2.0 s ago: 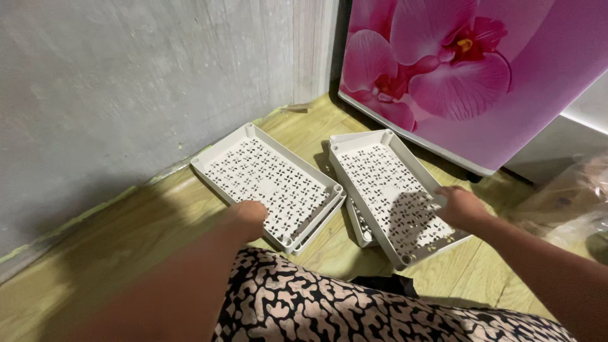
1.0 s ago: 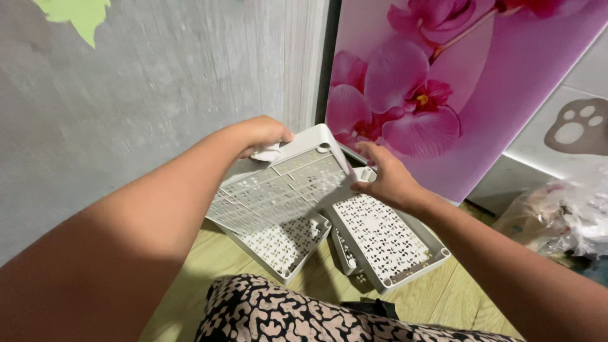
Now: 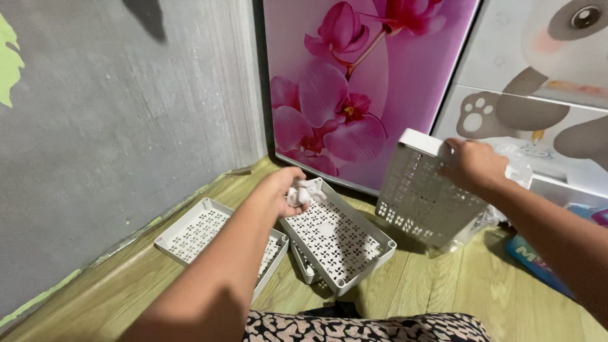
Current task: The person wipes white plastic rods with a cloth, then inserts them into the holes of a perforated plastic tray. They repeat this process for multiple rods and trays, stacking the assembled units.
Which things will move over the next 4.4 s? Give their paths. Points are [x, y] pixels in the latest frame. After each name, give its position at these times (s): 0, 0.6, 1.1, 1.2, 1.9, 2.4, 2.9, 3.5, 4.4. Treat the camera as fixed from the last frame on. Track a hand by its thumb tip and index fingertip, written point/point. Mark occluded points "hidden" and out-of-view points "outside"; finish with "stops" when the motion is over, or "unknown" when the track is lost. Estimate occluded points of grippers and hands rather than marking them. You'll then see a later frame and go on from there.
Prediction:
white perforated plastic tray: [432, 193] [425, 200] [404, 180] stops
white perforated plastic tray: [334, 236] [334, 236] [334, 236] [334, 236] [334, 236] [333, 237] [336, 224] [415, 212] [445, 239]
crumpled white cloth: [304, 193] [314, 211] [360, 213] [371, 208] [420, 270] [420, 270] [420, 270] [420, 270] hidden
left hand: [304, 177]/[304, 183] [314, 197]/[317, 198] [357, 189]/[363, 200] [364, 178]/[370, 195] [241, 239]/[244, 245] [236, 267]/[235, 272] [241, 266]/[236, 271] [285, 226]/[283, 226] [294, 195]/[288, 185]
right hand: [442, 172]/[446, 151] [446, 169]/[441, 138] [381, 204]/[377, 186] [383, 210]/[374, 200] [376, 243]/[374, 235] [321, 279]/[326, 276] [332, 221]/[338, 218] [410, 192]/[411, 173] [402, 197]/[399, 190]

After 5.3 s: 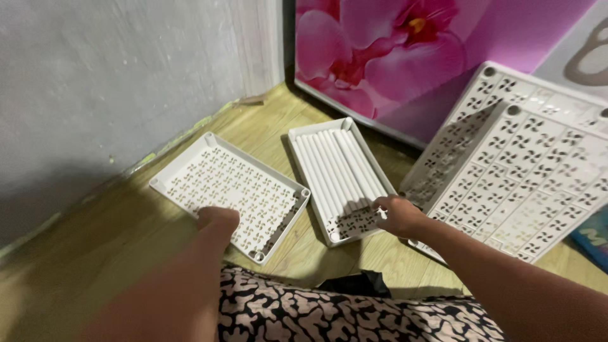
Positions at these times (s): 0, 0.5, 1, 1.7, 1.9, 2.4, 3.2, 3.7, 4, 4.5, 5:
white perforated plastic tray: [231, 195] [231, 195] [230, 174] outside outside hidden hidden hidden hidden hidden hidden
white plastic rod: [353, 166] [353, 166] [359, 180] outside outside hidden hidden hidden hidden outside outside
left hand: [231, 215]/[225, 221] [224, 230]/[219, 241] [227, 171]/[214, 178] [217, 49]/[242, 59] outside/[232, 2] outside unknown
right hand: [380, 224]/[376, 208] [368, 232]/[367, 206] [373, 217]/[374, 214] [447, 78]/[443, 52] [529, 15]/outside unknown

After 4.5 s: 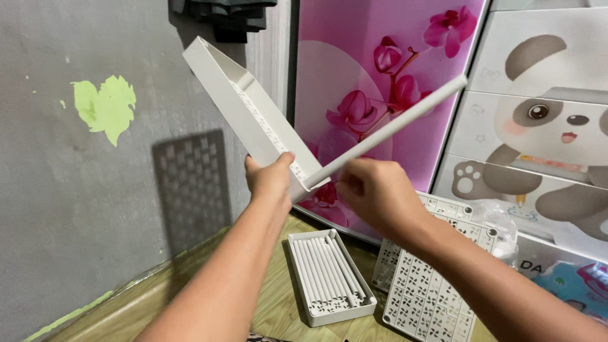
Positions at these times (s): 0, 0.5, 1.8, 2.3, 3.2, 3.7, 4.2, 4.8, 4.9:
white perforated plastic tray: [255, 119] [269, 102] [275, 121] [280, 143] [282, 285] [250, 267] [236, 278] [242, 288] [242, 288]
white plastic rod: [385, 133] [395, 171] [363, 193] [353, 198] [282, 220] [223, 223] [182, 262] [185, 279] [185, 279]
left hand: [291, 153]/[266, 146] [284, 152]/[263, 139] [272, 165]/[255, 159] [275, 183]/[264, 177] [287, 236]/[282, 230] [227, 230]/[225, 227] [183, 263]/[177, 265] [249, 295]/[242, 300] [257, 302]/[249, 306]
right hand: [337, 185]/[340, 181] [312, 194]/[324, 191] [308, 206]/[324, 207] [317, 215]/[330, 209] [289, 220]/[286, 210] [348, 233]/[346, 226] [361, 282]/[361, 280] [362, 309]/[360, 307] [358, 313]/[358, 311]

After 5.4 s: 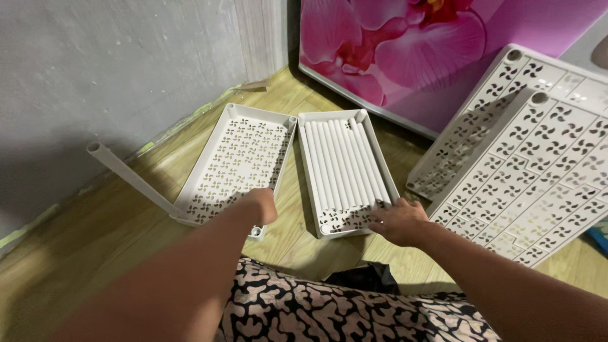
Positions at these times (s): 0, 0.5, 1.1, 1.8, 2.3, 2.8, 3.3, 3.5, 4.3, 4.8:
white perforated plastic tray: [347, 171] [354, 182] [353, 199] stops
white plastic rod: [369, 161] [380, 178] [390, 156] [314, 146] [269, 210] [264, 229] [238, 234] [232, 241] [217, 235] [209, 241]
left hand: [265, 211]/[265, 207] [259, 218]/[262, 200] [283, 212]/[287, 188] [279, 177]/[284, 159] [249, 196]/[267, 186] [254, 205]/[279, 204] [266, 222]/[266, 211] [263, 221]/[259, 211] [258, 219]/[256, 208] [256, 215]/[252, 211]
right hand: [367, 225]/[370, 214] [382, 230]/[385, 225] [437, 117]/[442, 117] [335, 140]/[344, 125] [307, 190]/[305, 180] [293, 200]/[294, 193] [243, 210]/[237, 201] [245, 214]/[239, 202] [236, 213]/[239, 196] [236, 204]/[236, 194]

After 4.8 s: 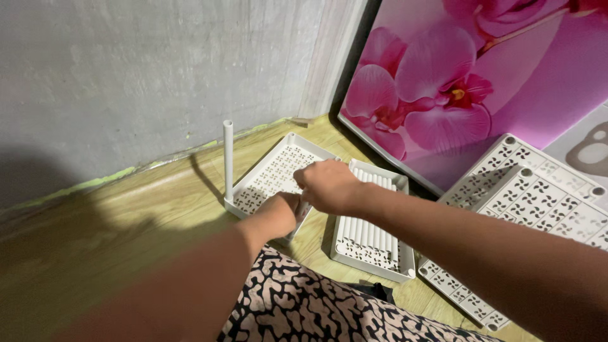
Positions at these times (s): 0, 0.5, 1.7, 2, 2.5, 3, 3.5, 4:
white perforated plastic tray: [280, 182] [277, 180] [285, 180] [284, 187] [281, 199] stops
white plastic rod: [229, 161] [217, 130] [260, 127] [261, 133] [269, 120] stops
white plastic rod: [300, 207] [255, 186] [290, 171] [270, 176] [229, 159] stops
white plastic rod: hidden hidden [393, 219] [392, 221] [404, 189] [359, 212] [351, 214] [350, 214]
left hand: [304, 213]/[300, 211] [250, 191]/[247, 187] [298, 221]/[299, 214] [285, 226]/[285, 221] [293, 234]/[286, 229] [359, 214]/[367, 204] [349, 213]/[358, 208] [350, 215]/[352, 215]
right hand: [307, 195]/[307, 189] [348, 197]/[343, 168] [383, 269]/[382, 258] [392, 262]/[394, 258] [454, 162]/[451, 168] [398, 172]/[397, 176] [384, 179]/[384, 179] [378, 198]/[379, 193]

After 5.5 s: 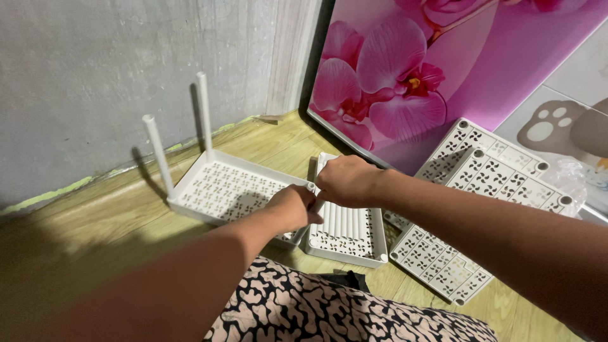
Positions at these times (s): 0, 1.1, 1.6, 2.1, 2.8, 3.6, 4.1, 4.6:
white plastic rod: [312, 207] [307, 211] [310, 209] [307, 214] [305, 212] [280, 209] stops
left hand: [319, 217]/[312, 212] [315, 218]/[310, 218] [315, 217]/[315, 220] [311, 224]/[312, 222] [311, 222]/[313, 219] [325, 169]/[318, 158] [344, 178]/[330, 143] [344, 178]/[328, 142]
right hand: [323, 201]/[334, 195] [319, 201]/[326, 197] [311, 208]/[316, 212] [318, 202]/[321, 203] [313, 217]/[316, 207] [362, 212]/[362, 215] [357, 251]/[359, 235] [364, 267]/[358, 255]

